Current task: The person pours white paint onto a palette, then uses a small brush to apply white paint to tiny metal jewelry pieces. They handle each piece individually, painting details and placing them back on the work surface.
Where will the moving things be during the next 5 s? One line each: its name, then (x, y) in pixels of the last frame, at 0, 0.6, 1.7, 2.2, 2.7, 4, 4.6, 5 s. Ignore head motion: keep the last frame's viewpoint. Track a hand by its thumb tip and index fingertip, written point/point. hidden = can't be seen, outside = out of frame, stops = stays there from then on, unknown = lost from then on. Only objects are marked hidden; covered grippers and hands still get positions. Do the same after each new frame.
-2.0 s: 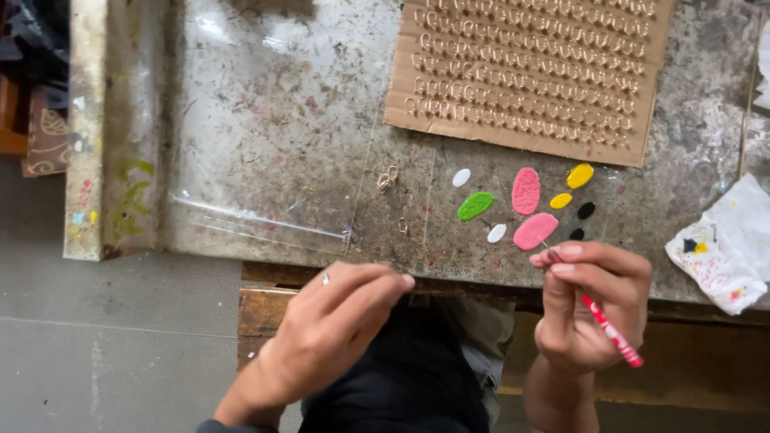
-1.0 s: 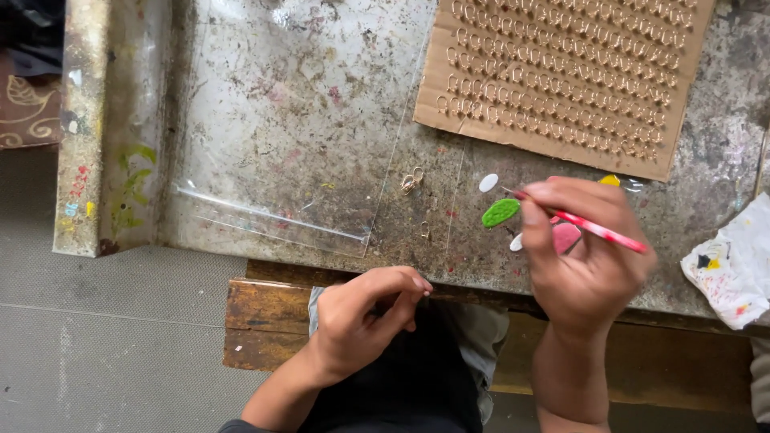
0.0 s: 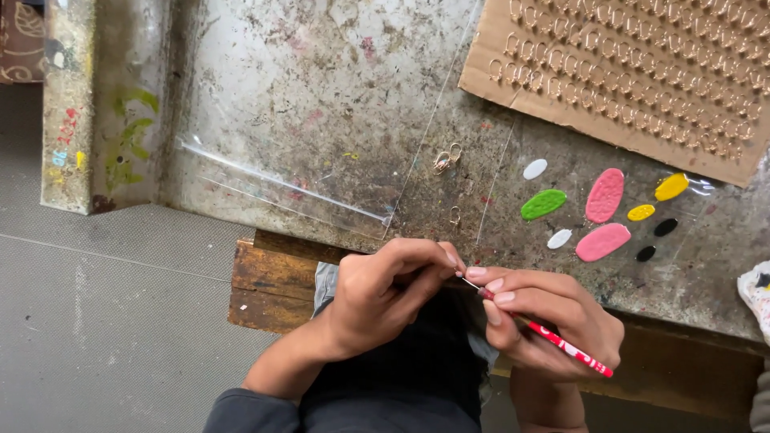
small red and white paintbrush: (539, 328) (537, 328) (533, 328) (533, 327) (535, 328) (567, 335) stops
tiny gold jewelry hook: (458, 273) (458, 274) (458, 275) (458, 275) (460, 275) (443, 215) stops
left hand: (445, 273)/(444, 258) (444, 273)/(443, 258) (442, 273)/(443, 257) (444, 272)/(442, 257) (444, 273)/(443, 259) (437, 206)/(439, 214) (438, 177)/(438, 182) (455, 150)/(456, 157)
right hand: (493, 298)/(501, 299) (490, 297)/(500, 298) (488, 299)/(497, 298) (487, 299)/(498, 296) (487, 301)/(502, 295) (524, 295)/(541, 303) (520, 299)/(535, 305) (522, 300)/(535, 306)

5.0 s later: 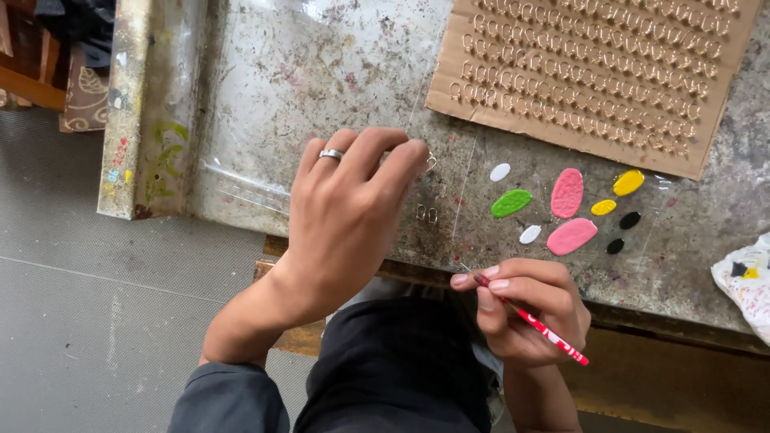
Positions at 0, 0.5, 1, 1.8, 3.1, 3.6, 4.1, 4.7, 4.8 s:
small red and white paintbrush: (528, 318) (554, 319) (558, 196) (514, 310) (495, 306) (492, 305) stops
left hand: (412, 155)/(413, 161) (415, 286)/(424, 282) (416, 281)/(415, 276) (418, 265)/(420, 254) stops
right hand: (485, 285)/(497, 290) (518, 279)/(523, 278) (512, 179)/(529, 176) (465, 285)/(478, 286) (453, 288)/(465, 281) (451, 283)/(464, 280) stops

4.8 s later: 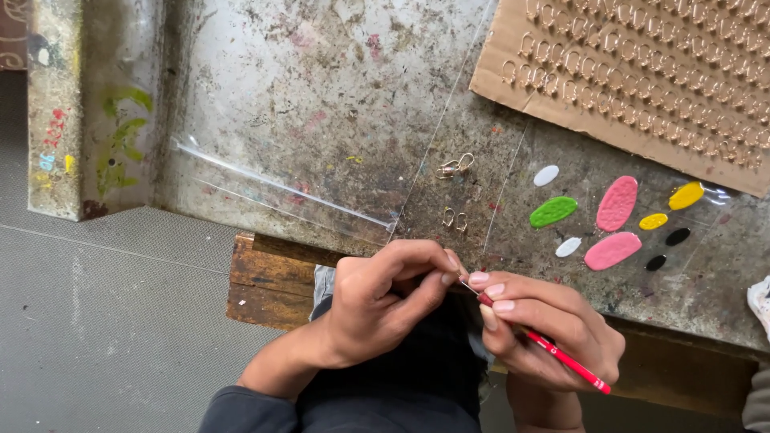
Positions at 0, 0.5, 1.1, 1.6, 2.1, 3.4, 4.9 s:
small red and white paintbrush: (537, 339) (539, 339) (539, 337) (539, 337) (544, 349) (539, 338) (574, 355)
right hand: (486, 310)/(502, 307) (489, 311)/(504, 306) (488, 307)/(505, 305) (489, 312)/(506, 305) (495, 315)/(510, 317) (489, 307)/(506, 303) (530, 320)/(554, 318)

